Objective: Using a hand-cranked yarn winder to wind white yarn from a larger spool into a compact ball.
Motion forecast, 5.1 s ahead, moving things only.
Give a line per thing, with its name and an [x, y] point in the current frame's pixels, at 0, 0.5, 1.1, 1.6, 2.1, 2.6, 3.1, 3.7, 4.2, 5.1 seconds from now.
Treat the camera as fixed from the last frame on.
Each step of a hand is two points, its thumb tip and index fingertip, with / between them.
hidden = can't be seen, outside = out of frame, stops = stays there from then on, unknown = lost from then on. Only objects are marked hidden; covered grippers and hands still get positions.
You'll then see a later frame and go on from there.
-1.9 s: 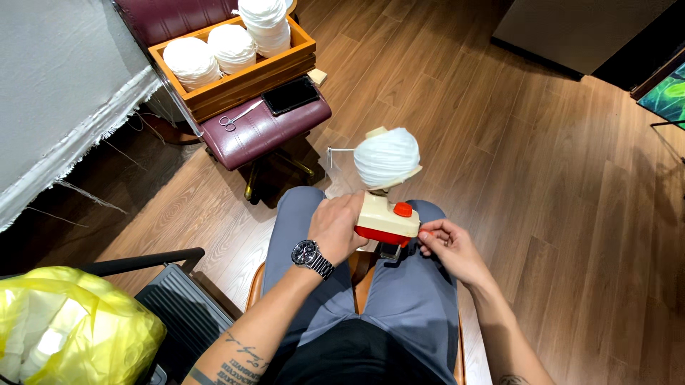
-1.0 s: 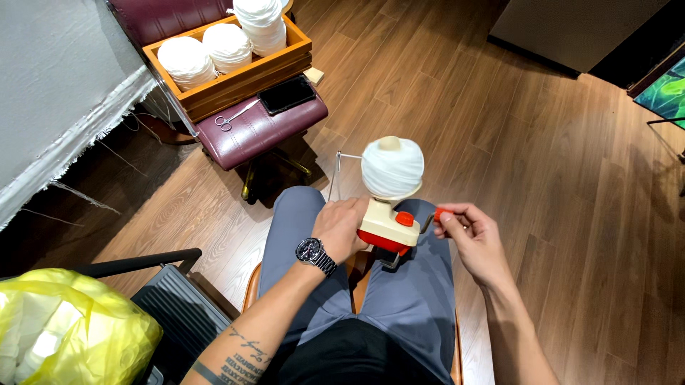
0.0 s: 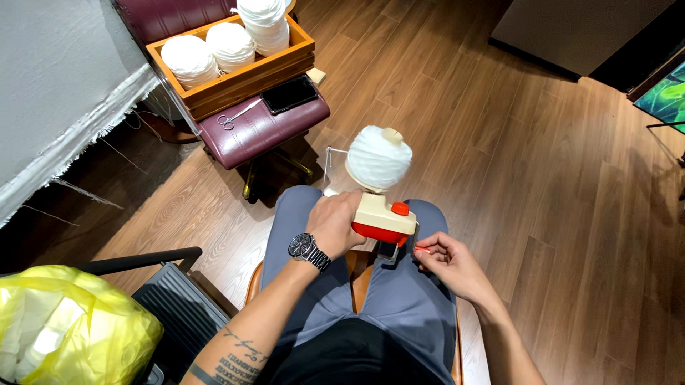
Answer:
cream and red hand-cranked yarn winder: [382, 218] [385, 222] [390, 231] [395, 233] [398, 236] [404, 236] [411, 239] [404, 236] stops
white yarn ball being wound: [379, 158] [387, 159] [389, 170] [399, 174] [402, 173] [401, 173] [395, 173] stops
left hand: [361, 235]/[360, 204] [364, 240]/[363, 212] [367, 250]/[370, 208] [373, 252]/[376, 198] [380, 255]/[385, 201] [388, 256]/[386, 199] [388, 260]/[388, 207] [380, 258]/[385, 202] [374, 253]/[377, 203] [378, 254]/[375, 223]
right hand: [417, 256]/[416, 246] [422, 248]/[422, 238] [430, 237]/[431, 228] [407, 214]/[407, 209] [399, 209]/[402, 202] [399, 203]/[398, 193] [394, 198]/[392, 181] [408, 196]/[407, 185] [431, 215]/[424, 224] [449, 197]/[446, 193]

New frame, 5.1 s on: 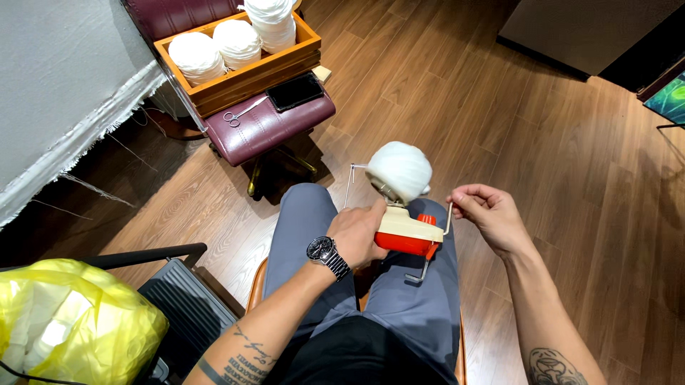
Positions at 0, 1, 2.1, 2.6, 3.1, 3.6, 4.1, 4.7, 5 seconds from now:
cream and red hand-cranked yarn winder: [407, 230] [400, 219] [390, 239] [372, 255] [361, 255] [357, 252] [359, 259] [358, 257] [358, 266]
white yarn ball being wound: [399, 171] [398, 157] [421, 186] [401, 210] [409, 230] [404, 229] [413, 248] [397, 219] [399, 216]
left hand: [382, 252]/[380, 221] [377, 241]/[373, 208] [363, 207]/[361, 201] [330, 201]/[370, 212] [332, 200]/[369, 210] [321, 201]/[358, 205] [331, 204]/[368, 212] [322, 198]/[359, 214] [325, 203]/[367, 216]
right hand: [454, 195]/[451, 192] [442, 246]/[444, 236] [391, 257]/[397, 238] [443, 220]/[434, 203] [439, 214]/[438, 212] [448, 211]/[447, 212] [445, 206]/[431, 193] [498, 248]/[472, 220] [474, 217]/[469, 219]

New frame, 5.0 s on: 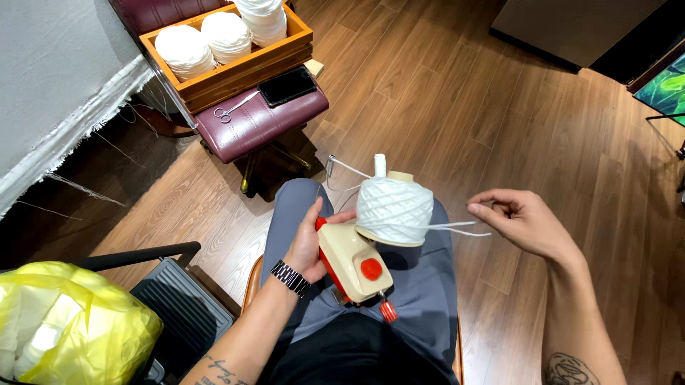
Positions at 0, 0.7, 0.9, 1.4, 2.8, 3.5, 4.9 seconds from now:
cream and red hand-cranked yarn winder: [354, 261] [358, 278] [364, 282] [363, 287] [372, 300] [362, 281] [356, 246]
white yarn ball being wound: [394, 210] [406, 233] [413, 234] [421, 253] [431, 273] [416, 247] [387, 191]
left hand: [319, 198]/[362, 211] [331, 211]/[367, 238] [338, 215]/[373, 243] [344, 213]/[378, 246] [360, 220]/[387, 256] [340, 208]/[378, 240] [306, 197]/[347, 208]
right hand: [469, 209]/[464, 211] [441, 203]/[425, 196] [417, 212]/[405, 195] [400, 202]/[388, 208] [349, 196]/[347, 201] [413, 172]/[390, 191] [401, 274]/[395, 262]

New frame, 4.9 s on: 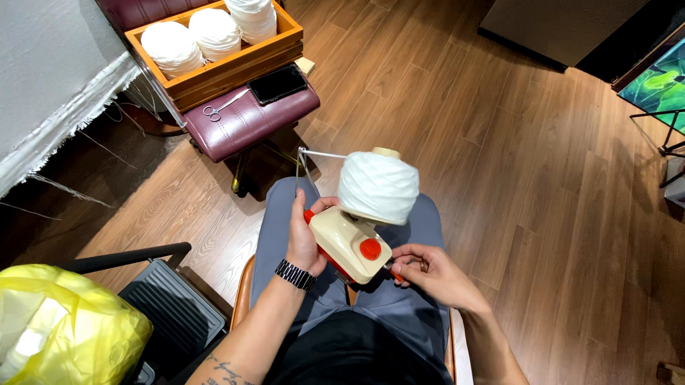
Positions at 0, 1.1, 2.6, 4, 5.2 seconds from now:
cream and red hand-cranked yarn winder: [349, 243] [348, 231] [352, 219] [358, 213] [358, 213]
white yarn ball being wound: [379, 187] [364, 169] [371, 161] [381, 156] [384, 161]
left hand: [298, 194]/[339, 205] [296, 188]/[335, 199] [301, 180]/[340, 190] [309, 171]/[347, 183] [309, 172]/[347, 184]
right hand: [394, 269]/[388, 258] [380, 285]/[384, 269] [379, 273]/[379, 257] [400, 241]/[400, 229] [408, 229]/[409, 222]

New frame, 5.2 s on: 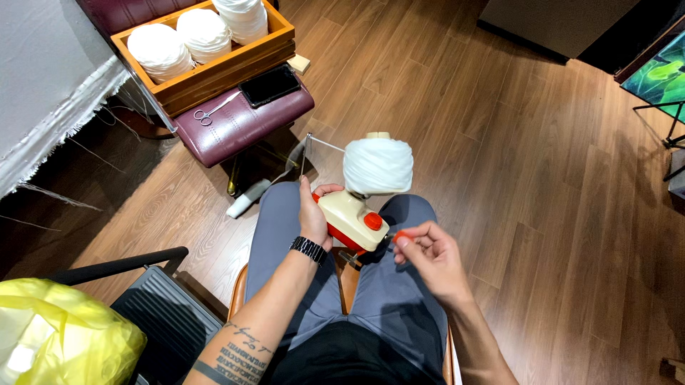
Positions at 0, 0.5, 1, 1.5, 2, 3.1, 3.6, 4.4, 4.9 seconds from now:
cream and red hand-cranked yarn winder: [352, 221] [351, 214] [358, 226] [358, 225] [367, 228] [379, 238] [372, 247] [343, 268] [337, 258]
white yarn ball being wound: [378, 167] [369, 152] [384, 171] [380, 166] [388, 167] [395, 176] [401, 189] [408, 232] [393, 214]
left hand: [302, 179]/[341, 190] [298, 171]/[336, 185] [309, 186]/[344, 198] [308, 185]/[344, 198] [353, 195]/[354, 203] [357, 202]/[362, 204] [355, 208]/[361, 201] [345, 224]/[365, 223] [333, 215]/[354, 212]
right hand: [403, 238]/[405, 231] [374, 264]/[378, 272] [417, 223]/[415, 226] [420, 218]/[417, 220] [429, 220]/[425, 222] [406, 207]/[407, 207] [444, 182]/[439, 189] [383, 205]/[377, 208] [395, 202]/[385, 206]

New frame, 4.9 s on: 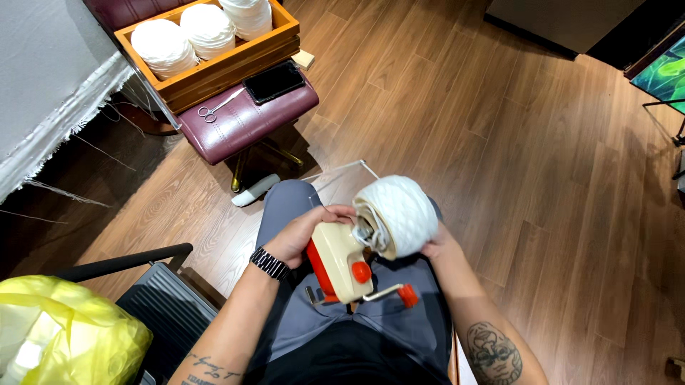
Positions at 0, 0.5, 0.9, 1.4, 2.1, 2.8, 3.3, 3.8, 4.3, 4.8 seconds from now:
cream and red hand-cranked yarn winder: [340, 261] [335, 238] [335, 249] [331, 273] [313, 280] [331, 245] [324, 234] [327, 263] [321, 264] [307, 222]
white yarn ball being wound: [397, 216] [372, 184] [379, 201] [395, 247] [388, 276] [393, 201] [372, 184] [394, 245] [390, 257] [370, 190]
left hand: [336, 218]/[357, 214] [319, 200]/[336, 195] [326, 206]/[343, 203] [342, 226]/[357, 228] [336, 236]/[354, 245] [327, 191]/[351, 201] [316, 180]/[338, 194] [349, 210]/[353, 224] [348, 219]/[350, 234] [323, 173]/[335, 186]
right hand: [399, 203]/[389, 207] [428, 220]/[421, 204] [416, 205]/[416, 184] [412, 180]/[406, 180] [403, 220]/[396, 216] [365, 252]/[361, 236] [381, 240]/[379, 235] [423, 201]/[417, 196] [417, 193]/[410, 197] [412, 204]/[405, 209]

